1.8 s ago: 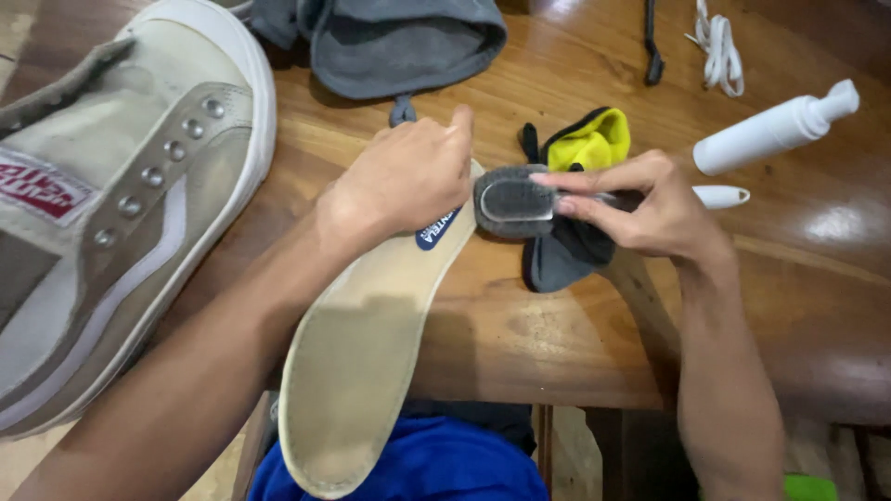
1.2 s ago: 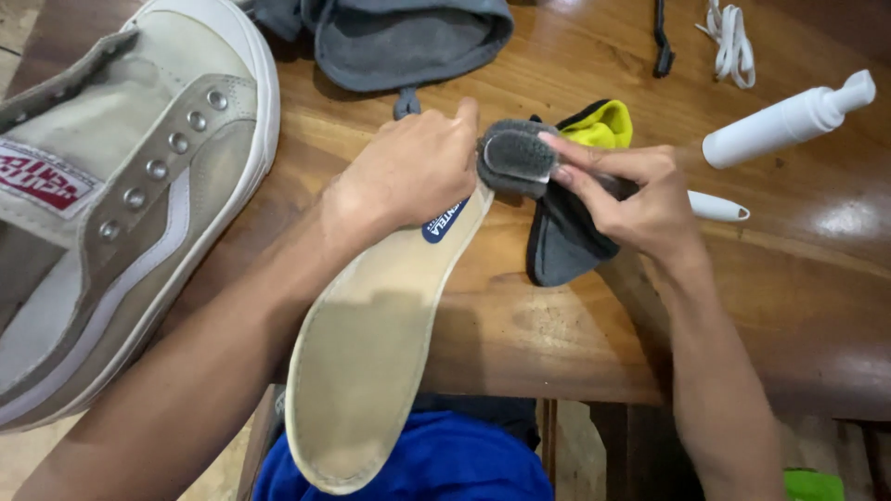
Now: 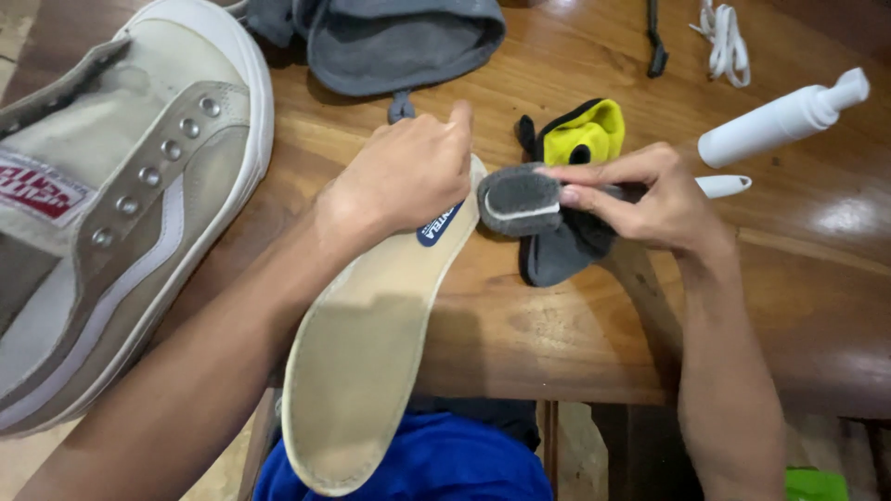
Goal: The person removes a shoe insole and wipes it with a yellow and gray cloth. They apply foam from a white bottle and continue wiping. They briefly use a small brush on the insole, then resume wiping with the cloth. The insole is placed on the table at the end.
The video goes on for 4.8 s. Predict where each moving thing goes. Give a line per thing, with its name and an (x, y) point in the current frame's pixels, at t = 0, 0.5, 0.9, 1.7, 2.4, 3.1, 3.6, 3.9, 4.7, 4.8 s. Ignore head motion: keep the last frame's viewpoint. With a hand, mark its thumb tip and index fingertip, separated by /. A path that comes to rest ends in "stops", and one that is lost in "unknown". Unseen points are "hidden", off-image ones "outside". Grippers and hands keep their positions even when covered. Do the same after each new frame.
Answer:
beige insole with blue logo: (376, 317) (375, 317) (378, 315) (372, 317) (369, 315) (378, 298) (407, 274) (409, 269) (390, 287) (391, 289)
white-handled brush with gray sponge head: (548, 199) (548, 191) (545, 174) (546, 211) (550, 207) outside outside (613, 16) stops
yellow and gray cloth: (574, 216) (574, 216) (574, 216) (574, 216) (574, 216) (574, 216) (574, 216) (570, 209) (515, 200) (533, 208)
left hand: (459, 153)/(452, 143) (456, 154)/(454, 140) (456, 155)/(451, 141) (456, 152)/(448, 142) (454, 156)/(448, 143) (460, 138)/(447, 132) (477, 101)/(468, 109) (485, 101)/(483, 134) (481, 126)/(459, 160) (482, 121)/(457, 155)
right hand: (561, 196)/(550, 168) (555, 190)/(543, 161) (555, 181)/(546, 153) (557, 208)/(542, 181) (551, 208)/(540, 186) outside (599, 14)/(616, 39) (552, 151)/(559, 132) (514, 218)/(500, 212) (542, 199)/(526, 185)

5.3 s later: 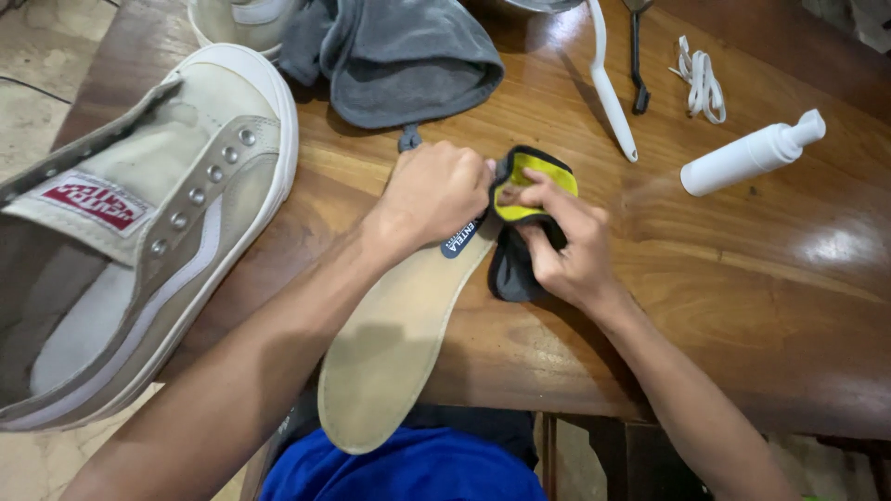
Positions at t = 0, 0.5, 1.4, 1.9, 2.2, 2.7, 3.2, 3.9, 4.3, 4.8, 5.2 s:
beige insole with blue logo: (404, 306) (401, 305) (408, 300) (402, 294) (414, 301) (425, 309) (438, 308) (435, 300) (441, 309) (436, 310) (416, 306)
yellow and gray cloth: (526, 216) (578, 213) (575, 207) (585, 213) (556, 229) (551, 236) (552, 243) (559, 243) (562, 250) (555, 248) (550, 247)
left hand: (488, 167)/(468, 189) (485, 164)/(465, 192) (486, 155)/(471, 181) (490, 147)/(470, 177) (507, 148)/(486, 177) (512, 156)/(491, 184) (512, 155)/(493, 175) (508, 141)/(496, 164) (522, 155)/(510, 175) (528, 164)/(513, 182) (521, 165)/(506, 183)
right hand: (509, 213)/(509, 213) (615, 169)/(612, 162) (557, 185)/(566, 175) (627, 158)/(634, 156) (583, 176)/(527, 196) (546, 187)/(552, 179) (528, 209)/(556, 224) (533, 198)/(531, 206) (539, 211)/(554, 219) (539, 212)/(556, 222) (532, 214)/(551, 226)

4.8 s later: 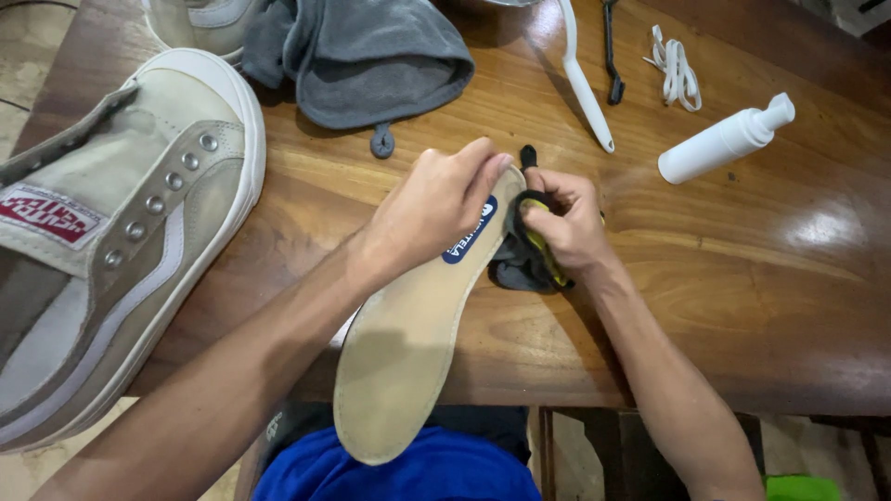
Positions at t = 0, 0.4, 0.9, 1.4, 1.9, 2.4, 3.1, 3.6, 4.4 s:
beige insole with blue logo: (416, 312) (396, 309) (387, 307) (383, 307) (382, 307) (393, 311) stops
yellow and gray cloth: (529, 245) (527, 243) (525, 239) (541, 223) (543, 215) (539, 217) (539, 234) stops
left hand: (502, 160)/(489, 180) (495, 162)/(482, 180) (483, 160)/(470, 176) (480, 164)/(467, 179) (477, 169)/(463, 188) (489, 171)/(473, 192) stops
right hand: (519, 209)/(536, 218) (512, 210)/(532, 222) (495, 205)/(516, 222) (544, 164)/(549, 187) (485, 218)/(522, 222) (494, 203)/(539, 218) (522, 186)/(540, 204) (504, 201)/(548, 214) (505, 195)/(554, 212)

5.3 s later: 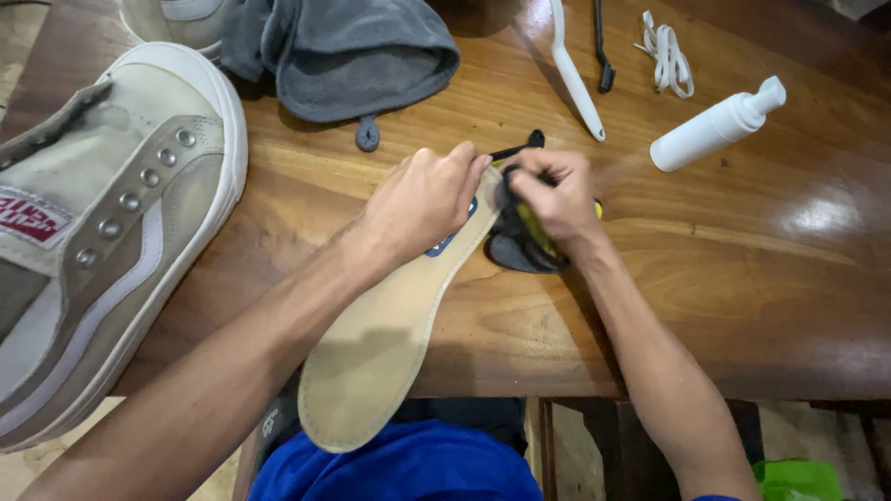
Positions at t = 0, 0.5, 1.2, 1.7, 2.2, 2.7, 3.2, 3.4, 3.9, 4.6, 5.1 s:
beige insole with blue logo: (388, 306) (433, 289) (449, 314) (452, 321) (453, 318) (450, 317) (468, 298) (466, 307) (468, 312) (470, 286) (457, 313)
yellow and gray cloth: (523, 225) (539, 204) (537, 232) (540, 236) (533, 235) (537, 233) (557, 226) (551, 230) (535, 235) (548, 209) (534, 225)
left hand: (480, 160)/(466, 177) (462, 123)/(466, 150) (485, 148)/(491, 175) (476, 156)/(478, 185) (471, 157)/(475, 182) (469, 163)/(476, 186) (466, 146)/(488, 160) (467, 161)/(503, 171) (469, 165)/(504, 181) (449, 136)/(499, 169) (463, 155)/(497, 205)
right hand: (509, 175)/(532, 197) (544, 130)/(537, 158) (480, 196)/(481, 205) (488, 195)/(500, 216) (496, 190)/(486, 187) (495, 174)/(498, 210) (535, 168)/(562, 158) (491, 183)/(515, 168) (493, 191)/(510, 205) (545, 156)/(583, 177) (488, 171)/(489, 163)

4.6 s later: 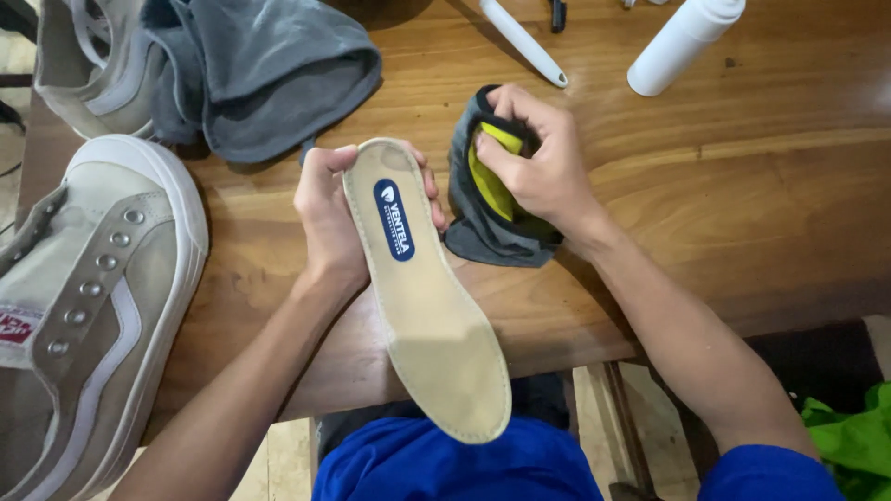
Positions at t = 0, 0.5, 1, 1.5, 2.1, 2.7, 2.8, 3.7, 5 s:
beige insole with blue logo: (420, 292) (426, 317) (422, 314) (418, 310) (417, 321) (408, 321) (410, 315) (419, 320) (399, 325)
yellow and gray cloth: (496, 189) (482, 211) (483, 214) (478, 194) (485, 221) (492, 207) (488, 212) (489, 232) (517, 240)
left hand: (354, 152)/(420, 168) (390, 161)/(443, 200) (400, 162)/(434, 181) (382, 133)/(436, 193) (394, 140)/(431, 209) (391, 141)/(443, 216) (395, 144)/(436, 217) (396, 143)/(422, 203) (390, 150)/(417, 224)
right hand: (479, 135)/(520, 147) (420, 170)/(419, 162) (434, 173)/(426, 148) (471, 164)/(474, 151) (421, 176)/(445, 165) (466, 119)/(487, 137) (443, 152)/(464, 162) (420, 167)/(444, 181) (432, 196)/(452, 202)

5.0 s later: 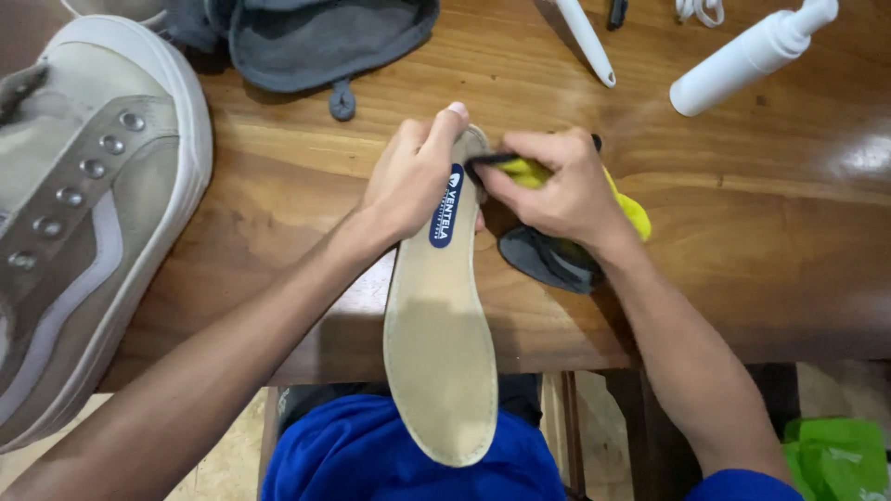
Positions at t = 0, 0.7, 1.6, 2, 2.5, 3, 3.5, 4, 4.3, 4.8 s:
beige insole with blue logo: (437, 295) (438, 274) (433, 306) (430, 303) (424, 294) (426, 275) (435, 271) (429, 282) (418, 397) (433, 399)
yellow and gray cloth: (560, 230) (569, 194) (549, 205) (552, 224) (541, 213) (558, 198) (545, 185) (564, 184) (550, 175) (564, 181)
left hand: (470, 106)/(473, 193) (448, 62)/(477, 153) (482, 114)/(492, 158) (470, 127)/(493, 158) (456, 93)/(483, 149) (453, 59)/(485, 159) (429, 63)/(472, 151) (452, 98)/(441, 141) (462, 96)/(477, 173) (430, 424)/(429, 365)
right hand: (479, 168)/(501, 178) (573, 65)/(585, 98) (490, 135)/(505, 147) (483, 178)/(505, 191) (477, 156)/(479, 144) (555, 91)/(578, 101) (459, 189)/(461, 177) (475, 127)/(492, 131) (572, 62)/(581, 93) (463, 138)/(494, 142)

